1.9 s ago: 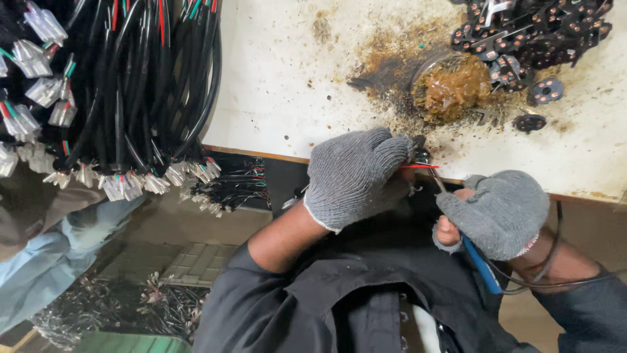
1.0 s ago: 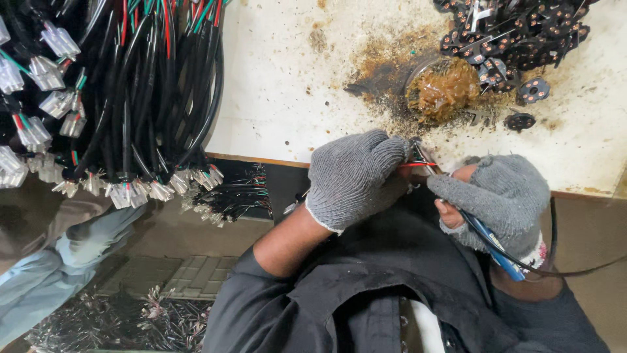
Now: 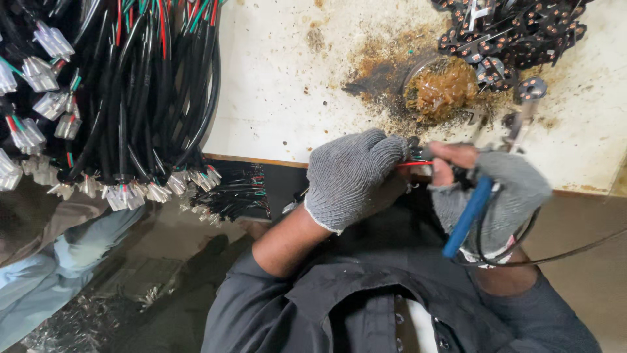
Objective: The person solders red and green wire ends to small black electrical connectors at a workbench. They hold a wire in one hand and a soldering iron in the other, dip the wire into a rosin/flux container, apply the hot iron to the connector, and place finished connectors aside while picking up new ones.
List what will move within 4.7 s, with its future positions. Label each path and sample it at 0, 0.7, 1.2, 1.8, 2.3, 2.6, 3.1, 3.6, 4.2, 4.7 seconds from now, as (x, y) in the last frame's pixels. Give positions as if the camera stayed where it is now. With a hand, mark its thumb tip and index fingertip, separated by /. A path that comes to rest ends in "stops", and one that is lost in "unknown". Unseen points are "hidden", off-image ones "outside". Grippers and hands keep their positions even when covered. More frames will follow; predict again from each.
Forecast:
blue-handled soldering iron: (484, 188) (499, 176) (497, 183) (493, 190) (541, 190) (535, 186) (526, 185) (511, 195) (462, 197) (460, 186)
black cable with red and green wires: (400, 165) (401, 174) (398, 182) (390, 191) (363, 115) (377, 87) (374, 91) (373, 192) (400, 201) (397, 165)
small round black connector: (416, 154) (414, 141) (415, 142) (410, 147) (359, 53) (384, 34) (382, 35) (407, 153) (417, 195) (411, 159)
left hand: (405, 175)/(399, 157) (397, 190)/(398, 172) (401, 189)/(395, 183) (411, 206)/(400, 193) (391, 121)/(373, 119) (407, 93)/(388, 92) (407, 94)/(390, 92) (389, 220)/(378, 204) (396, 238)/(388, 225) (399, 179)/(394, 165)
right hand: (440, 167)/(475, 157) (420, 178)/(471, 158) (423, 188)/(438, 178) (425, 205)/(437, 192) (460, 172)/(474, 157) (458, 168)/(472, 154) (452, 161)/(464, 155) (426, 185)/(453, 160) (423, 177)/(422, 172) (417, 179)/(425, 152)

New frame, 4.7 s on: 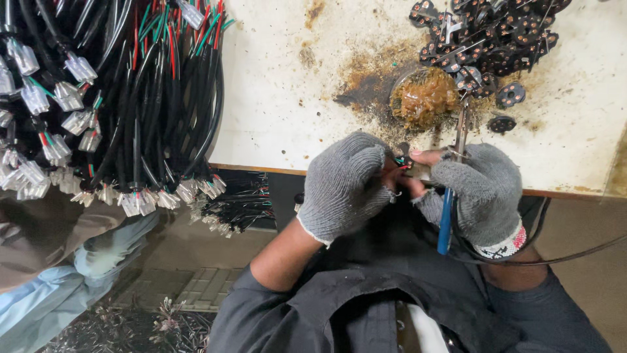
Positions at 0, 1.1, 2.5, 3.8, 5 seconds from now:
blue-handled soldering iron: (452, 186) (465, 233) (458, 239) (509, 212) (531, 188)
left hand: (393, 182)/(387, 168) (401, 173)/(397, 167) (402, 171)/(399, 161) (399, 178)/(396, 165) (402, 173)/(395, 171)
right hand: (411, 181)/(416, 155) (423, 229)/(440, 197) (432, 217)/(428, 204) (469, 212)/(480, 194) (489, 154)/(507, 158)

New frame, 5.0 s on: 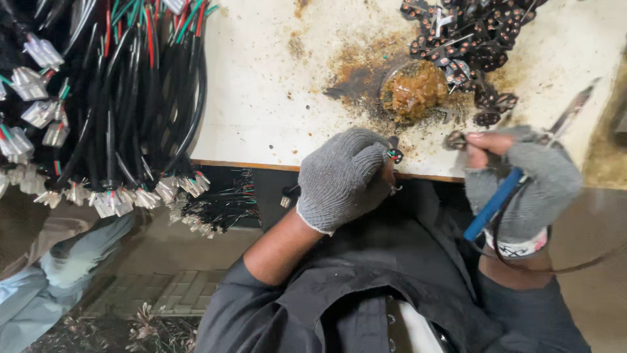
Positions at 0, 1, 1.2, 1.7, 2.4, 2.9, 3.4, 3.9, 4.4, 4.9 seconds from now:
blue-handled soldering iron: (515, 176) (462, 163) (442, 175) (470, 183) (453, 185) (443, 180) (514, 184) (451, 163) (438, 172) (482, 176)
black cable with red and green wires: (385, 159) (387, 155) (386, 157) (386, 158) (388, 155) (383, 158) (355, 149) hidden hidden hidden
black cable with red and green wires: hidden hidden hidden hidden hidden hidden hidden hidden (194, 78) (362, 174)
small round black connector: (456, 140) (428, 134) (424, 137) (429, 138) (429, 138) (429, 138) (429, 138) (416, 130) (404, 141) (404, 146)
left hand: (391, 165)/(385, 163) (392, 161)/(387, 157) (390, 160)/(389, 156) (391, 165)/(384, 160) (390, 161)/(384, 158) (382, 171)/(382, 156) (321, 166)/(334, 148) (369, 197)/(366, 187) (202, 103)/(184, 104) (332, 187)/(335, 184)
right hand: (475, 144)/(492, 147) (424, 144)/(442, 140) (413, 162)/(411, 158) (431, 159)/(439, 146) (409, 172)/(413, 163) (409, 165)/(405, 154) (461, 162)/(468, 156) (429, 137)/(434, 141) (404, 153)/(417, 156) (418, 182)/(468, 157)

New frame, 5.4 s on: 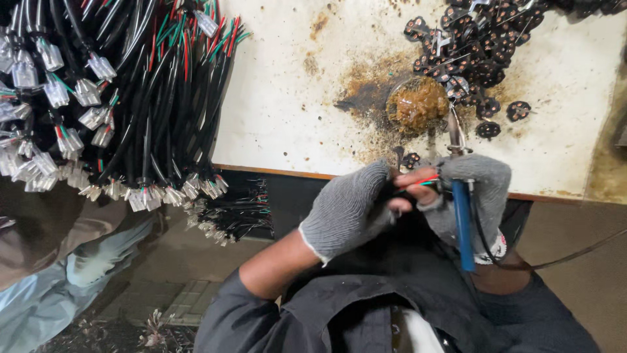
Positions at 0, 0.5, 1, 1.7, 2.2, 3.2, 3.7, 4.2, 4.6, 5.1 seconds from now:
blue-handled soldering iron: (460, 188) (477, 202) (481, 190) (485, 204) (467, 178) (437, 189) (455, 221) (452, 228) (441, 237) (454, 234)
black cable with red and green wires: (397, 187) (384, 181) (386, 183) (361, 174) (358, 112) (365, 180) (378, 181) (382, 180) stops
small round black connector: (411, 161) (411, 161) (411, 161) (411, 161) (412, 156) (398, 171) (398, 165) stops
left hand: (405, 209)/(389, 180) (384, 192)/(390, 166) (403, 191)/(393, 183) (389, 175)/(375, 172) (388, 110)/(370, 110) (381, 181)/(378, 180) (386, 194)/(383, 178) (389, 190)/(382, 172) stops
right hand: (408, 181)/(411, 176) (410, 195)/(444, 184) (411, 190)/(421, 187) (426, 176)/(447, 171) (425, 155)/(445, 154) (393, 180)/(416, 173) (423, 229)/(438, 194) (429, 213)/(425, 199) (423, 226)/(419, 207) (430, 218)/(429, 205)

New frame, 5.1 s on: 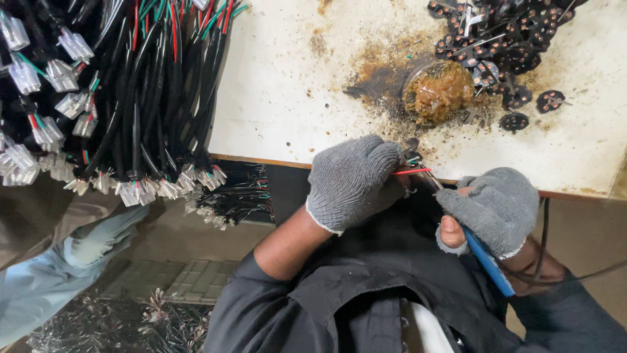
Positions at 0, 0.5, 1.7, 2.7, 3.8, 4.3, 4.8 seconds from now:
blue-handled soldering iron: (465, 231) (454, 233) (474, 178) (496, 187) (501, 205) (494, 206) (539, 174)
black cable with red and green wires: (396, 173) (395, 173) (399, 171) (408, 191) (402, 201) (396, 196) (373, 97)
small round black connector: (412, 158) (412, 159) (411, 160) (416, 183) (410, 145) (406, 148) (389, 39)
left hand: (404, 184)/(391, 164) (403, 183)/(392, 164) (397, 179)/(394, 164) (398, 216)/(407, 185) (425, 210)/(416, 201) (412, 205)/(397, 206) (406, 97)/(388, 98)
right hand: (440, 213)/(440, 201) (430, 223)/(427, 205) (424, 167)/(430, 157) (428, 184)/(465, 171) (437, 204)/(454, 188) (427, 205)/(432, 199) (465, 155)/(472, 150)

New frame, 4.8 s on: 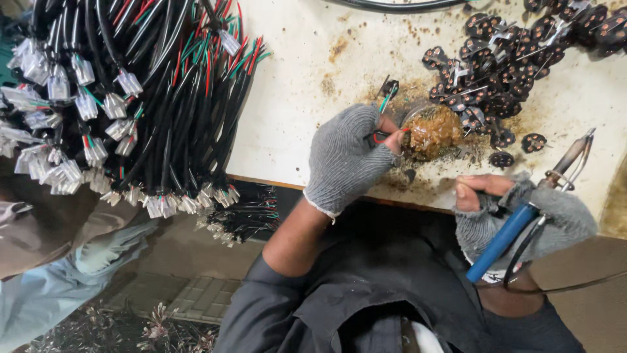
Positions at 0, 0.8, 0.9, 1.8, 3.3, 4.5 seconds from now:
blue-handled soldering iron: (527, 212) (511, 214) (504, 220) (447, 221) (457, 258) (450, 258)
black cable with red and green wires: (374, 135) (365, 176) (374, 217) (383, 205) (398, 187) (401, 189)
small round black connector: (389, 88) (368, 108) (406, 170) (406, 195) (409, 187) (409, 186)
left hand: (403, 137)/(388, 137) (398, 164)/(382, 164) (394, 223)/(380, 218) (399, 209)/(387, 199) (401, 203)/(397, 190) (404, 200)/(400, 191)
right hand: (459, 190)/(466, 186) (447, 183)/(505, 188) (442, 191)/(482, 194) (410, 202)/(417, 187) (433, 242)/(434, 227) (431, 240)/(431, 229)

